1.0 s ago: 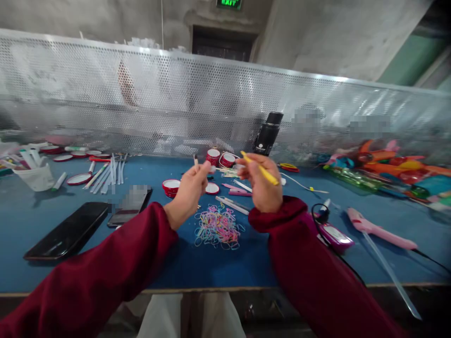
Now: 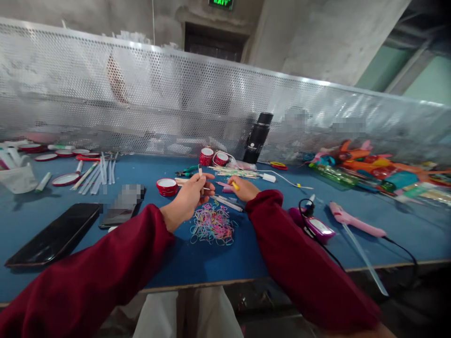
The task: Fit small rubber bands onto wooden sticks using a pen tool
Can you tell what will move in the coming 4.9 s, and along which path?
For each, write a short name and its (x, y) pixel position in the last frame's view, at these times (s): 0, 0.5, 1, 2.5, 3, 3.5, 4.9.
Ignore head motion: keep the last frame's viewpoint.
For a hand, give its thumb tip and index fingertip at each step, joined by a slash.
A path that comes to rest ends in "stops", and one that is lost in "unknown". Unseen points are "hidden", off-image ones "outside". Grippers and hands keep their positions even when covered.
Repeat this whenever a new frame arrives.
small wooden stick: (201, 178) (203, 181) (206, 180) (201, 176) (209, 181) (211, 182) (212, 185)
left hand: (206, 176)/(212, 178) (209, 179)/(215, 183) (212, 176)/(217, 182) (208, 178)/(210, 185) (217, 187)/(218, 193) (218, 189)/(217, 197) (222, 190)/(220, 197)
right hand: (232, 186)/(229, 184) (227, 188)/(225, 186) (229, 170)/(224, 169) (241, 186)/(239, 184) (218, 178)/(222, 179) (214, 182)/(224, 179) (215, 183)/(224, 178)

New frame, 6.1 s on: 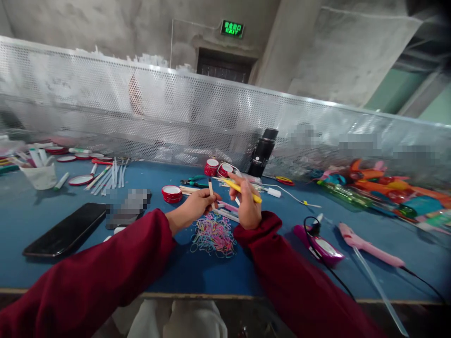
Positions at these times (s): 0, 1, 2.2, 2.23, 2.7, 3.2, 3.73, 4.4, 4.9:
yellow pen tool: (240, 189) (232, 197) stops
right hand: (243, 183)/(229, 176) (223, 193)/(225, 194) stops

